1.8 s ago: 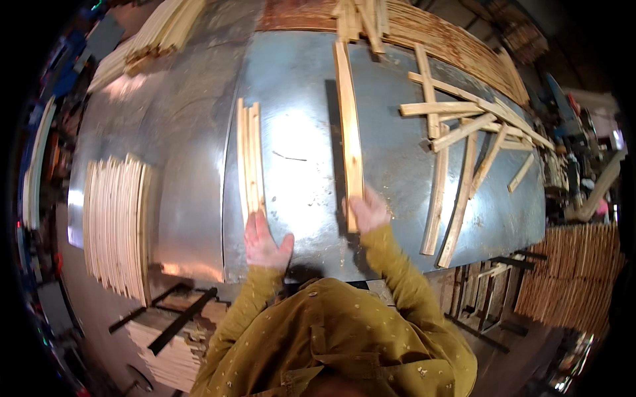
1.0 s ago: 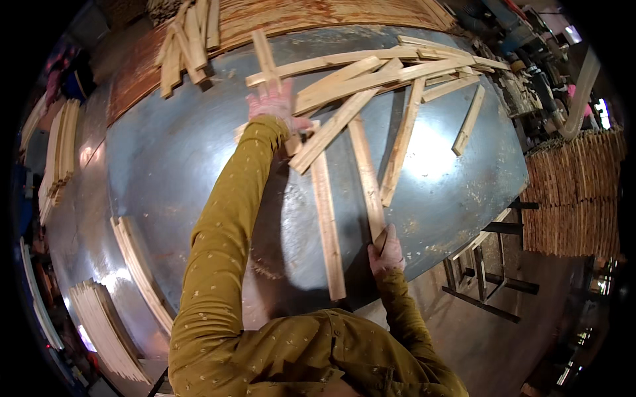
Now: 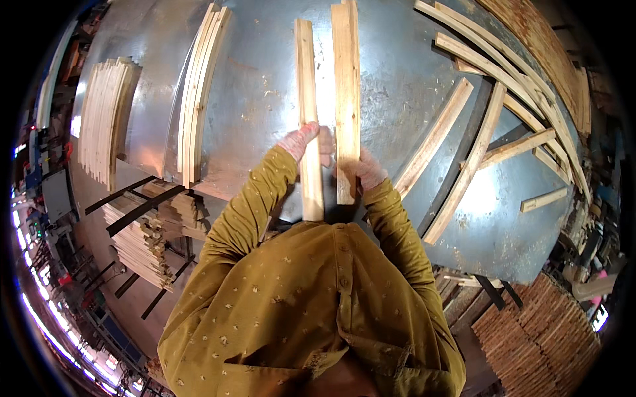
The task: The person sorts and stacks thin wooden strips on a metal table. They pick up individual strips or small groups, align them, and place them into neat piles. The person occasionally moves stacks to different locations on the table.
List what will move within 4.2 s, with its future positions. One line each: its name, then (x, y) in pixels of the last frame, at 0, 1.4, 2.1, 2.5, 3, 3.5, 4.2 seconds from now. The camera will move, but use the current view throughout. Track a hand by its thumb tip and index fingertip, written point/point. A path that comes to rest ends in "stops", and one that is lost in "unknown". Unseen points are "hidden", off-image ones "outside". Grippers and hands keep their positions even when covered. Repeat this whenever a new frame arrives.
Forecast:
bundle of pale wooden strips: (200, 94) (200, 94) (200, 94) (200, 94) (200, 94) (235, 98) (231, 85)
small bunch of wooden strips: (309, 119) (217, 103) (199, 131) (128, 212) (267, 103) (340, 91) (368, 111)
knotty wooden strip: (347, 101) (256, 64) (314, 14) (182, 86) (288, 81) hidden hidden
left hand: (317, 121)/(324, 130) (179, 133)/(171, 133) (185, 206)/(183, 200) (86, 283)/(77, 252) (195, 172)/(196, 174) (267, 167)/(252, 153) (274, 119)/(275, 104)
right hand: (343, 164)/(340, 146) (256, 129)/(244, 134) (298, 106)/(308, 81) (220, 123)/(198, 105) (291, 208)/(290, 174) (327, 153)/(338, 131) (340, 160)/(351, 142)

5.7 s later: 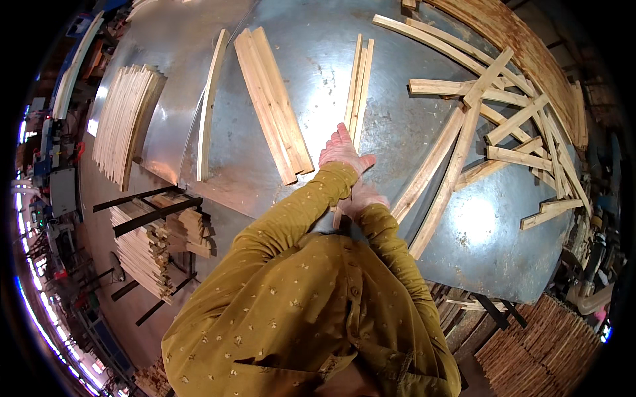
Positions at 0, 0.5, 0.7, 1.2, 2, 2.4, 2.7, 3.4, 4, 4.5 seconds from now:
bundle of pale wooden strips: (272, 106) (272, 106) (272, 106) (272, 106) (272, 106) (225, 99) (235, 94) (183, 116) (146, 133) (147, 115)
thin curved wooden strip: (208, 104) (208, 104) (208, 104) (208, 104) (214, 89) (231, 100) (239, 96) hidden hidden hidden
small bunch of wooden strips: (356, 114) (285, 111) (255, 108) (382, 142) (328, 74) (273, 100) (297, 109) (193, 85) (167, 97) (231, 96)
left hand: (368, 158)/(338, 124) (298, 152)/(269, 126) (271, 142)/(252, 125) (303, 89)/(319, 85) (215, 140)/(204, 135) (254, 149)/(230, 144) (268, 154)/(237, 139) (176, 146)/(190, 141) (138, 180)/(133, 178) (164, 130)/(162, 118)
right hand: (337, 199)/(360, 172) (333, 177)/(346, 159) (254, 208)/(280, 163) (328, 217)/(358, 190) (313, 148)/(340, 119) (256, 159)/(271, 136) (288, 167)/(292, 152) (189, 130)/(200, 110) (161, 138)/(171, 123) (208, 162)/(219, 144)

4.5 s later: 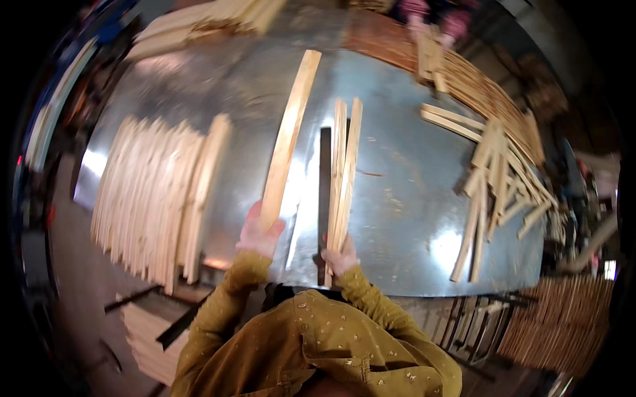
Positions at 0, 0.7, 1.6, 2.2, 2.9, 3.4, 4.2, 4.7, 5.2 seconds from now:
small bunch of wooden strips: (342, 184) (411, 169) (220, 162) (179, 224) (162, 332) hidden hidden hidden hidden
flat pale wooden strip: hidden hidden hidden hidden hidden hidden (441, 234) (401, 214) (377, 199)
flat wooden strip: hidden hidden hidden hidden hidden hidden (476, 199) (474, 187) (469, 168)
left hand: (278, 218)/(260, 201) (185, 243)/(182, 247) (190, 291)/(187, 285) (197, 239)/(195, 223) (170, 328)/(168, 334) (155, 317)/(151, 321) (440, 249)/(434, 249) (399, 209)/(406, 214) (383, 208)/(381, 206)
right hand: (322, 252)/(329, 232) (382, 226)/(395, 210) (213, 204)/(224, 189) (221, 282)/(211, 240) (223, 309)/(218, 290) (267, 318)/(268, 299) (446, 260)/(444, 253) (442, 217)/(460, 211) (442, 216)/(444, 207)

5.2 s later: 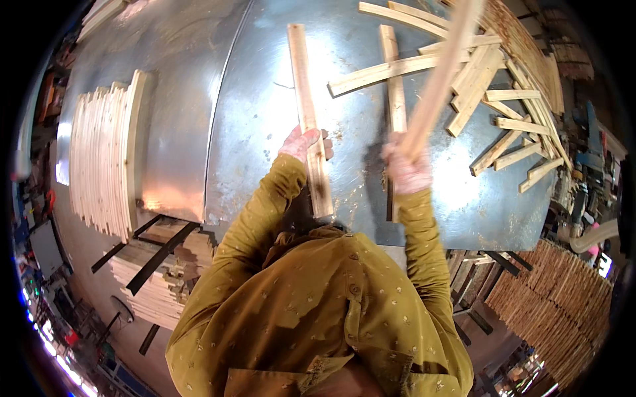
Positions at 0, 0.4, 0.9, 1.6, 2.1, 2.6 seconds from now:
flat pale wooden strip: (309, 119) (294, 117) (305, 114) (305, 130) (303, 131) (272, 89)
flat wooden strip: (440, 79) (280, 97) (299, 105) (312, 130) (341, 145) (333, 128)
curved wooden strip: (397, 68) (397, 68) (330, 101) (318, 129) (345, 144) (340, 127)
long wooden strip: (396, 114) (396, 114) (396, 114) (327, 143) (352, 166) (348, 141)
left hand: (315, 130)/(318, 127) (307, 148)/(309, 155) (307, 112)/(307, 118) (308, 126)/(297, 119) (308, 128)/(304, 119) (272, 149)/(253, 130)
right hand: (400, 144)/(406, 131) (348, 92)/(388, 91) (331, 150)/(346, 119) (312, 153)/(324, 130) (355, 152)/(328, 143) (342, 152)/(335, 145)

